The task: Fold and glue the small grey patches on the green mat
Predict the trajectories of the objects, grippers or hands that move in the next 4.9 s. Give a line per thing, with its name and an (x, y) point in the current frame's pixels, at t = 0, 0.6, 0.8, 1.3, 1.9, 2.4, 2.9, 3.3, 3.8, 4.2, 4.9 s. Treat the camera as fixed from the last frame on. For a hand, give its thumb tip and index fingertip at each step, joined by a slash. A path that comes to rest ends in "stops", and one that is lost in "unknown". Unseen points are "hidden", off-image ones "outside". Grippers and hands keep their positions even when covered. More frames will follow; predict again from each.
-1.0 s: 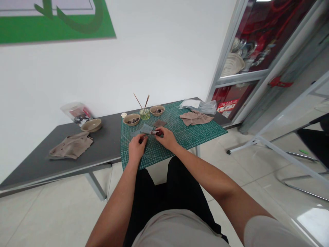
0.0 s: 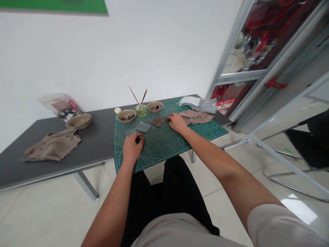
brown square patch: (157, 122) (157, 122) (157, 122) (158, 120) (159, 116) (147, 129) (142, 132) (141, 134) (141, 135) (141, 135) (143, 132)
right hand: (170, 120)/(167, 120) (165, 121)/(163, 117) (163, 122)/(158, 121) (155, 124)/(158, 116) (160, 112)/(160, 111) (143, 126)/(146, 126) (137, 133)/(142, 133) (137, 136)/(143, 134) (137, 137)/(140, 135) (137, 137)/(139, 135) (139, 134)/(142, 133)

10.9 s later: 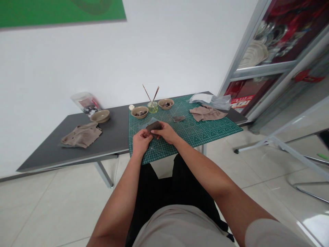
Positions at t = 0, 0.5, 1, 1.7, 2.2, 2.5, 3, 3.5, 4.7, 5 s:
brown square patch: (154, 127) (156, 125) (164, 119) (171, 113) (169, 118) stops
blue-grey square patch: (153, 120) (153, 120) (153, 120) (153, 120) (153, 120) (147, 123) (144, 125) (146, 120) (150, 131) (151, 131)
left hand: (152, 135)/(151, 134) (154, 135)/(151, 131) (153, 133)/(150, 129) (154, 133)/(151, 130) (154, 134)/(151, 130) (154, 133)/(151, 130) (152, 133)/(149, 130) (148, 132)/(143, 131) (149, 131)/(148, 131) (149, 131)/(146, 130)

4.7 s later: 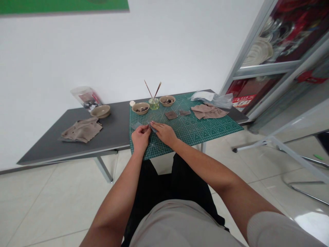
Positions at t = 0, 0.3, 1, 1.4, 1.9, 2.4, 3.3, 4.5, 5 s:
blue-grey square patch: (153, 127) (153, 127) (153, 126) (153, 126) (157, 124) (158, 125) (159, 124) (160, 123) (156, 125)
right hand: (156, 131)/(147, 125) (156, 129)/(150, 123) (156, 131)/(149, 123) (155, 130)/(148, 123) (157, 126)/(153, 121) (155, 127)/(156, 125) (156, 125)/(158, 121) (156, 123)/(157, 124) (156, 125)/(152, 125)

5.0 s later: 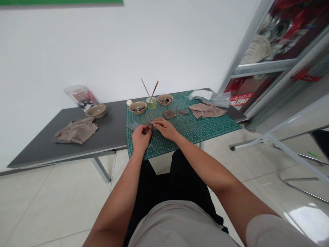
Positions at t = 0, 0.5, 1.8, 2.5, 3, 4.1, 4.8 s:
right hand: (153, 125)/(149, 125) (151, 128)/(144, 122) (155, 125)/(154, 122) (154, 128)/(149, 124) (154, 129)/(149, 124) (153, 127)/(152, 122) (153, 128)/(153, 120)

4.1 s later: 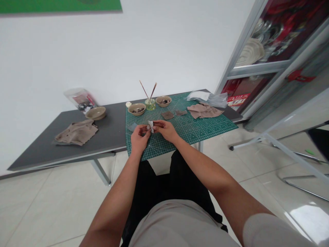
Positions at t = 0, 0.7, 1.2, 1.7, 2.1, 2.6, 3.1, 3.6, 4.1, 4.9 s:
blue-grey square patch: (151, 126) (153, 125) (151, 126) (151, 116) (148, 120) (150, 118) (152, 117) stops
thin light grey patch: (132, 128) (132, 128) (132, 128) (132, 128) (132, 128) (132, 128) (133, 127) (152, 126) (152, 124) (150, 126)
small dark stone-like piece: (148, 128) (149, 129) (148, 129) (143, 128) (146, 129) (142, 131) (133, 133) (138, 131) (147, 127) (146, 129)
left hand: (151, 130)/(148, 128) (152, 131)/(147, 128) (151, 130)/(146, 129) (147, 129)/(142, 128) (149, 131)/(145, 129) (146, 132)/(142, 131) (136, 131)/(133, 132) (142, 132)/(140, 129) (151, 130)/(150, 128) (150, 130)/(150, 129)
right hand: (152, 128)/(151, 123) (152, 129)/(152, 121) (153, 128)/(153, 122) (151, 116)/(152, 113) (148, 121)/(146, 118) (138, 127)/(135, 124) (136, 129)/(137, 128) (151, 127)/(153, 125) (151, 127)/(151, 127) (150, 127)/(149, 128)

